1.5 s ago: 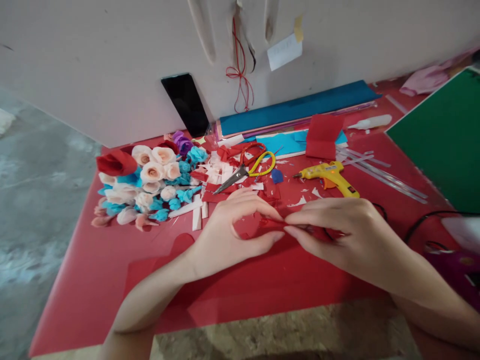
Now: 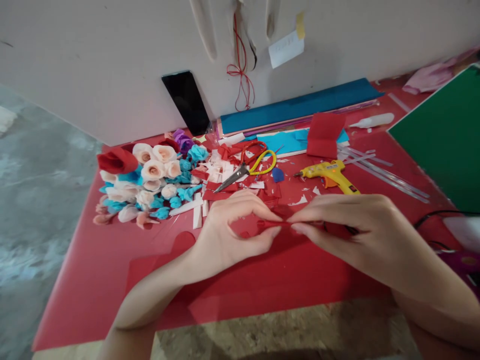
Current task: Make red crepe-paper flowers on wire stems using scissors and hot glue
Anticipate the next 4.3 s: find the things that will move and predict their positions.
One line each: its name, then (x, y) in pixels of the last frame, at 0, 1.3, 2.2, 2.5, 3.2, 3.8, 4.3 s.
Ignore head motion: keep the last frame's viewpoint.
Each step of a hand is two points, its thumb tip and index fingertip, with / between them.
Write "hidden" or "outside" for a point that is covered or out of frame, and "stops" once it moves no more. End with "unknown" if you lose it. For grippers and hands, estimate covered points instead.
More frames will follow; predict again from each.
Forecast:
red crepe-paper flower on wire stem: (275, 224) (232, 188) (252, 207) (256, 216) (269, 216) stops
left hand: (274, 229)/(278, 227) (231, 193)/(226, 189) (248, 211)/(248, 212) (256, 218)/(260, 218) (266, 221)/(269, 216) (267, 219)/(271, 218) (264, 221)/(266, 222)
right hand: (298, 226)/(293, 232) (292, 184)/(288, 185) (288, 189)/(286, 190) (295, 200)/(281, 200) (279, 224)/(271, 227) (280, 223)/(270, 228) (279, 227)/(274, 233)

